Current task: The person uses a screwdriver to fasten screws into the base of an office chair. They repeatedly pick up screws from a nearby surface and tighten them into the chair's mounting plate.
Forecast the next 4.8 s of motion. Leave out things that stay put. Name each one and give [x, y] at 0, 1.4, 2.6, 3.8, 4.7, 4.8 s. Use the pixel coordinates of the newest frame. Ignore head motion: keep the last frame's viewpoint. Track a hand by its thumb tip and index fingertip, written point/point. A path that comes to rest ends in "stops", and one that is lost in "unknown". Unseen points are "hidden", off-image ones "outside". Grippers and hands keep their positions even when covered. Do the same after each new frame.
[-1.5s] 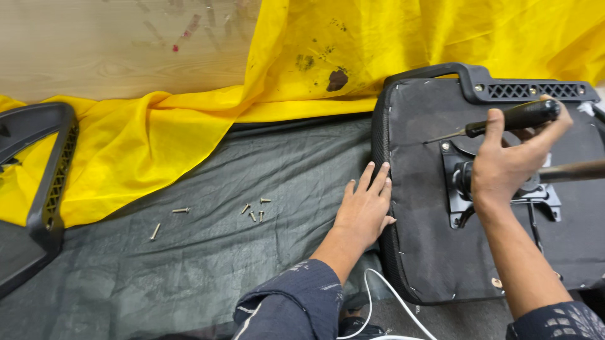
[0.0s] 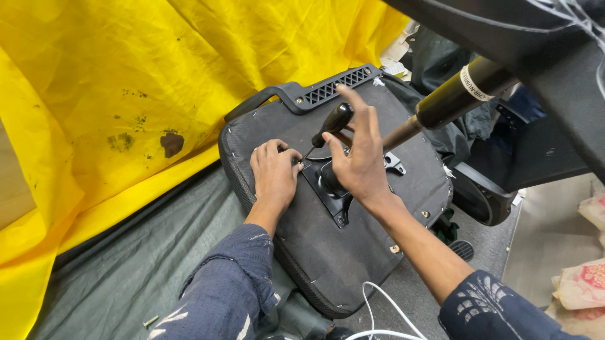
left hand: [303, 167]/[301, 159] [299, 166]/[295, 162] [294, 169]/[291, 158] [291, 185]/[290, 157] [301, 203]/[295, 167] [300, 205]/[294, 169]
right hand: [326, 135]/[342, 88] [313, 116]/[332, 100] [344, 117]/[356, 103] [335, 110]/[353, 101] [328, 116]/[341, 106] [333, 118]/[342, 105]

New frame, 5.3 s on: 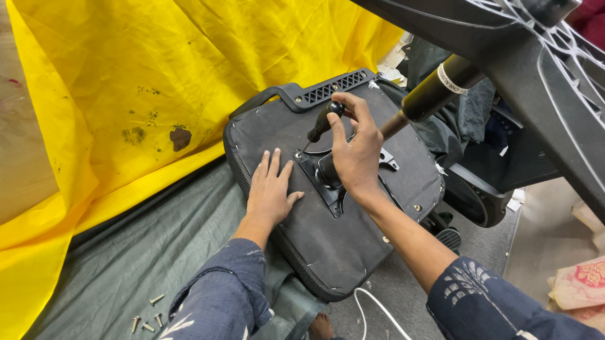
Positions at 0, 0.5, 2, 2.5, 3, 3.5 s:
left hand: [301, 196]/[291, 161] [299, 190]/[290, 158] [297, 207]/[292, 166] [300, 209]/[295, 168] [299, 228]/[295, 188] [292, 247]/[285, 222]
right hand: [329, 114]/[337, 96] [331, 110]/[341, 96] [340, 102]/[338, 88] [327, 106]/[334, 95] [335, 98]/[351, 93] [340, 108]/[347, 95]

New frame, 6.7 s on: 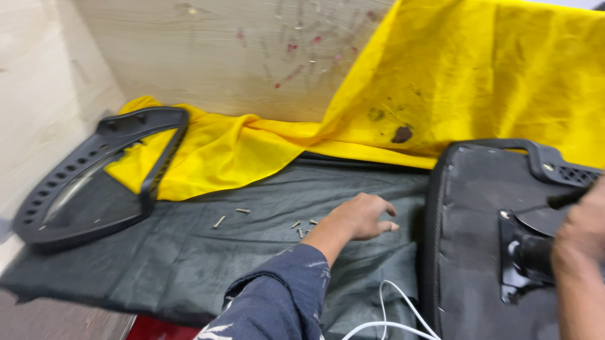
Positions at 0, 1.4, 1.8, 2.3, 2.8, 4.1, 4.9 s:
small black-handled screwdriver: hidden [576, 175] [567, 190] [559, 174] [554, 164] [565, 164] [538, 199]
left hand: [397, 229]/[394, 213] [427, 247]/[438, 223] [431, 240]/[445, 206] [453, 196]/[459, 167] [470, 199]/[476, 185] [460, 239]/[489, 197] [461, 241]/[488, 198]

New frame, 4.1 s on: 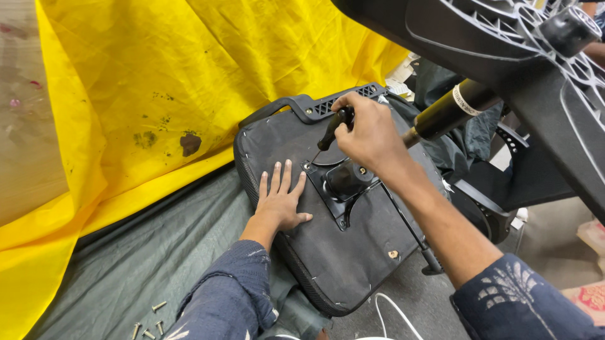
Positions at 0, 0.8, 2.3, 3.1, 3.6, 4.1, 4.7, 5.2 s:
small black-handled screwdriver: [330, 135] [331, 161] [324, 137] [331, 124] [330, 126] stops
left hand: [310, 219]/[303, 171] [312, 219]/[303, 172] [310, 218]/[301, 172] [315, 216]/[295, 170] [318, 180]/[303, 148] [322, 192]/[306, 157] [320, 199]/[306, 159] [318, 202]/[305, 163]
right hand: [340, 119]/[339, 105] [329, 149]/[345, 149] [319, 117]/[338, 122] [332, 110]/[348, 89] [339, 105]/[347, 93] [333, 102]/[345, 97] [334, 104]/[348, 91] [330, 100]/[339, 88]

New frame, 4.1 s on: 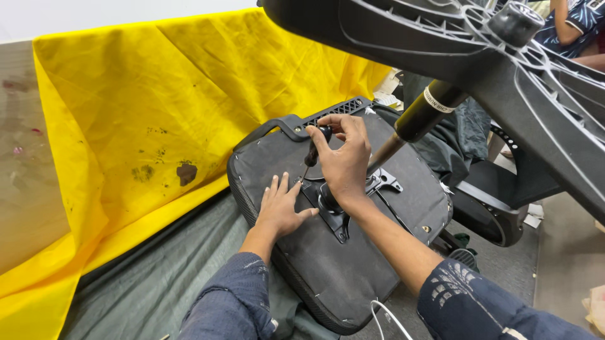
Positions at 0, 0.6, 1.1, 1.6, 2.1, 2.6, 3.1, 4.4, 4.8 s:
small black-handled screwdriver: [313, 154] [317, 152] [314, 156] [314, 159] [323, 162] [321, 163] [331, 156] [355, 171] [351, 158]
left hand: [316, 213]/[298, 179] [315, 220]/[298, 182] [313, 224]/[297, 186] [314, 225]/[299, 188] [313, 225]/[298, 188] [310, 231]/[297, 192] [306, 238]/[294, 196] [318, 223]/[296, 191] [331, 207]/[301, 174]
right hand: [311, 128]/[323, 122] [313, 129]/[324, 116] [309, 126]/[316, 114] [304, 126]/[316, 115] [308, 131]/[314, 119] [312, 131]/[319, 116] [331, 126]/[337, 117] [324, 136]/[335, 124] [338, 134]/[335, 119]

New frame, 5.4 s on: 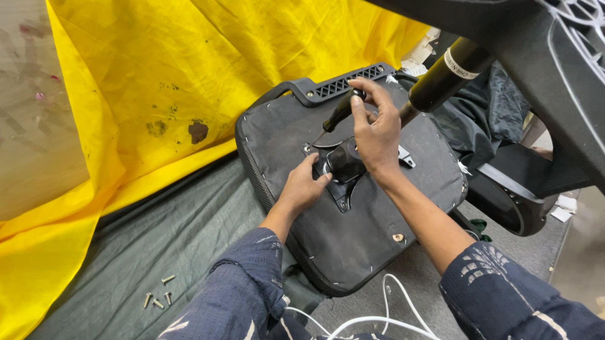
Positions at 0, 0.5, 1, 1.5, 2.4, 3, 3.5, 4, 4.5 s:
small black-handled screwdriver: [337, 117] [347, 127] [343, 133] [207, 242] [157, 271] [155, 244] stops
long screwdriver with glossy dark handle: hidden hidden hidden outside [108, 94] [337, 209] [354, 142] [361, 102] [359, 98]
left hand: [330, 174]/[315, 154] [315, 167]/[311, 163] [324, 138]/[337, 145] [224, 220]/[211, 225] [190, 226]/[181, 225] [298, 151]/[301, 156] [308, 141]/[299, 148] [305, 158]/[302, 147] [309, 162]/[308, 143]
right hand: [351, 102]/[350, 84] [342, 111]/[352, 93] [361, 127]/[360, 127] [163, 220]/[163, 200] [173, 68]/[161, 84] [314, 171]/[304, 176] [348, 146]/[351, 135] [360, 75]/[375, 89] [357, 70]/[370, 83]

